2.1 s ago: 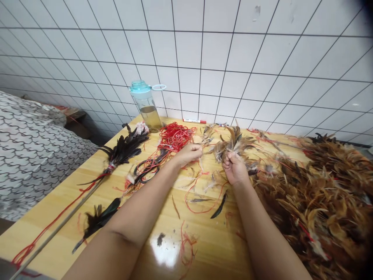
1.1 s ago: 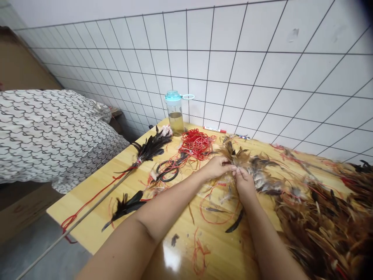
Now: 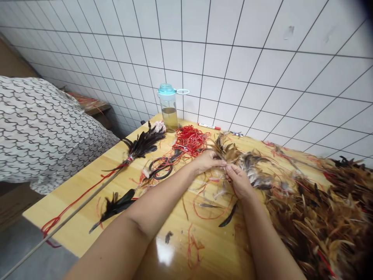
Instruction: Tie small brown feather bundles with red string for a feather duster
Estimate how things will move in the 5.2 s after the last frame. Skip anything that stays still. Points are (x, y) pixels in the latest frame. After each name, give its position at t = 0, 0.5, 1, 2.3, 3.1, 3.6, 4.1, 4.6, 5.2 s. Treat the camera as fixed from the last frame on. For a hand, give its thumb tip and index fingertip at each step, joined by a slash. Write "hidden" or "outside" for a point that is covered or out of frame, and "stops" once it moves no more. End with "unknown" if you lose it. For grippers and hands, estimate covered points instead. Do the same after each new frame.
small brown feather bundle: (226, 154) (226, 159) (228, 156) (228, 155) (229, 153) (229, 153) (228, 153) (231, 154) (236, 156)
piece of red string: hidden hidden hidden hidden hidden hidden (177, 135) (179, 110) (214, 159)
left hand: (228, 165)/(225, 164) (228, 171)/(224, 170) (233, 169)/(230, 165) (175, 142)/(173, 144) (188, 149)/(191, 150) (178, 138)/(181, 137) (176, 132)/(176, 135) (177, 101)/(174, 105) (208, 155)/(205, 156)

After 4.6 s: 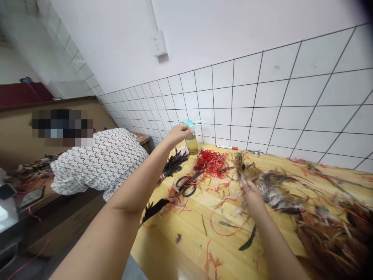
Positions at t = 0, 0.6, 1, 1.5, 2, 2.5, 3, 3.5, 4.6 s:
piece of red string: (195, 138) (225, 176) (233, 185) (229, 186) (226, 185) (223, 185) hidden hidden hidden
left hand: (193, 133)/(191, 135) (219, 172)/(217, 173) (227, 185)/(224, 186) (226, 186)/(223, 187) (217, 181)/(215, 183) (214, 182)/(212, 185) (192, 159)/(194, 159) (196, 160)/(196, 160) (193, 147)/(193, 149)

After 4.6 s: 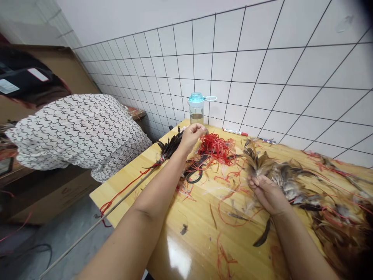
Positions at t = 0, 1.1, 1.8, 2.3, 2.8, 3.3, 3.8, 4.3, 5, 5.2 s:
small brown feather bundle: (256, 166) (255, 166) (255, 166) (256, 166) (264, 164) (254, 165) (261, 163) (262, 171) (257, 163) (253, 163)
piece of red string: hidden hidden hidden (201, 141) (240, 161) (244, 178) (247, 176) (248, 177) (249, 179) (254, 183)
left hand: (205, 128)/(204, 131) (190, 144)/(193, 143) (189, 143)/(192, 142) (197, 139)/(197, 141) (237, 156)/(235, 158) (240, 167)/(241, 171) (240, 167)/(239, 171) (251, 185)/(251, 184) (246, 178)/(246, 181) (248, 183)/(251, 187)
right hand: (257, 177)/(258, 184) (257, 178)/(258, 184) (257, 180)/(259, 185) (256, 181)/(260, 185) (259, 179)/(263, 181) (249, 180)/(250, 183) (259, 173)/(259, 180) (252, 182)/(247, 182) (256, 171)/(254, 181) (255, 176)/(252, 182)

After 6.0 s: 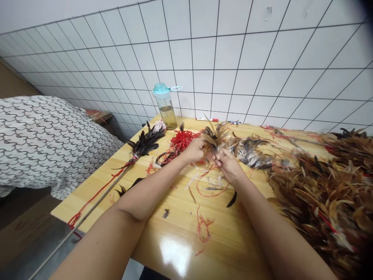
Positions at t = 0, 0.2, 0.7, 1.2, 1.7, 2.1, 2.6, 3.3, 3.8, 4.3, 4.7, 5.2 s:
small brown feather bundle: (217, 141) (221, 139) (224, 141) (222, 141) (221, 141) (221, 142) (221, 141) (219, 143) (217, 144) (216, 146) stops
piece of red string: (214, 156) (213, 156) (215, 157) (214, 155) (213, 156) (213, 156) (214, 153) (212, 156) (211, 157) (211, 160) (210, 162) (208, 162)
right hand: (216, 151)/(219, 158) (215, 153)/(221, 157) (216, 152)/(221, 153) (215, 153)/(219, 155) (214, 152)/(215, 157) (211, 157)/(215, 158) (215, 155)/(219, 156) (212, 156)/(214, 157) (213, 157)/(214, 160) (215, 158)/(211, 163) (215, 158)/(209, 161) (209, 165)/(207, 167)

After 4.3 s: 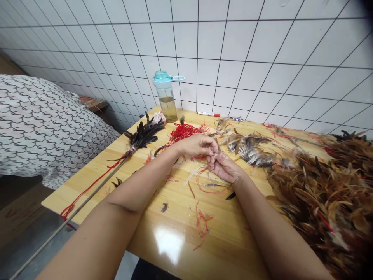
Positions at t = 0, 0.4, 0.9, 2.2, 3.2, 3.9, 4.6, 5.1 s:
piece of red string: (213, 156) (212, 158) (210, 158) (212, 156) (214, 153) (219, 150) (217, 153) (216, 153)
left hand: (215, 156)/(217, 154) (215, 157)/(217, 156) (211, 159)/(217, 158) (214, 154)/(215, 154) (218, 151)/(218, 150) (212, 149)/(212, 146) (215, 151)/(217, 151) (216, 152)/(216, 153)
right hand: (217, 154)/(213, 159) (218, 154)/(211, 157) (211, 161)/(208, 163) (211, 158)/(209, 156) (212, 153)/(213, 155) (222, 148)/(220, 148) (217, 152)/(216, 152) (216, 154)/(215, 154)

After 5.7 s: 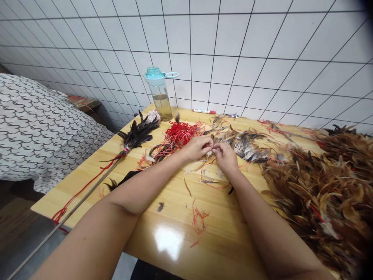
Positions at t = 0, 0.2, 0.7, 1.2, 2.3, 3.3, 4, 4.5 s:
right hand: (214, 150)/(212, 149) (214, 150)/(211, 150) (217, 146)/(218, 146) (220, 145)/(222, 145) (218, 145)/(220, 147) (213, 151)/(212, 152) (218, 153)/(216, 157) (218, 154)/(216, 157)

